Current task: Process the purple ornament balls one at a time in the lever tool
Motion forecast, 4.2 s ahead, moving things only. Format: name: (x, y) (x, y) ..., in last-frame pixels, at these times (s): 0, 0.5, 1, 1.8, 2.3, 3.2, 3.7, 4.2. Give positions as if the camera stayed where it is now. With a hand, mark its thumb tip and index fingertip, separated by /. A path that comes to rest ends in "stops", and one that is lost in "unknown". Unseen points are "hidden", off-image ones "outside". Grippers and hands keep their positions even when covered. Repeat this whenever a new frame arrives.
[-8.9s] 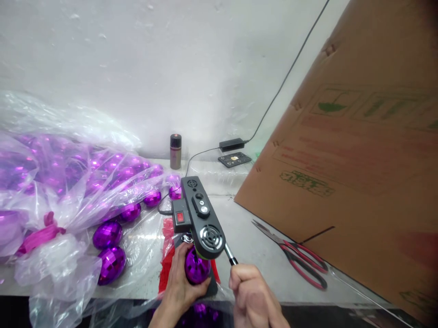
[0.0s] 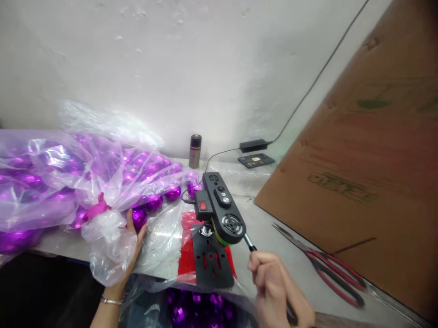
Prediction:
purple faceted ornament ball: hidden (172, 254) (193, 254) (200, 255) (209, 256) (216, 260) stops
black-handled press lever: (265, 271) (273, 271) (275, 273) (276, 267) (273, 265) (267, 263) (265, 270) (265, 271)
right hand: (268, 263)/(258, 296) (272, 254)/(262, 289) (271, 255)/(261, 286) (273, 246)/(267, 284) (274, 246)/(261, 277) (272, 257)/(265, 293) (275, 270)/(257, 296) (274, 270)/(256, 297)

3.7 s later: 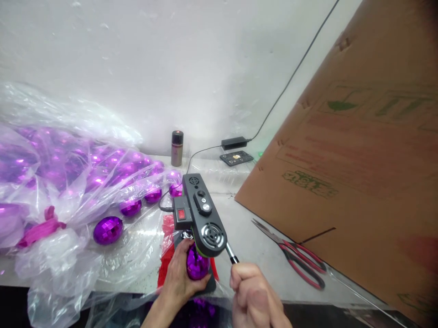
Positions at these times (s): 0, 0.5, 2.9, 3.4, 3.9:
purple faceted ornament ball: (108, 231) (108, 231) (108, 231) (130, 240) (150, 249)
right hand: (255, 281)/(237, 311) (253, 282)/(236, 312) (250, 269)/(240, 306) unknown

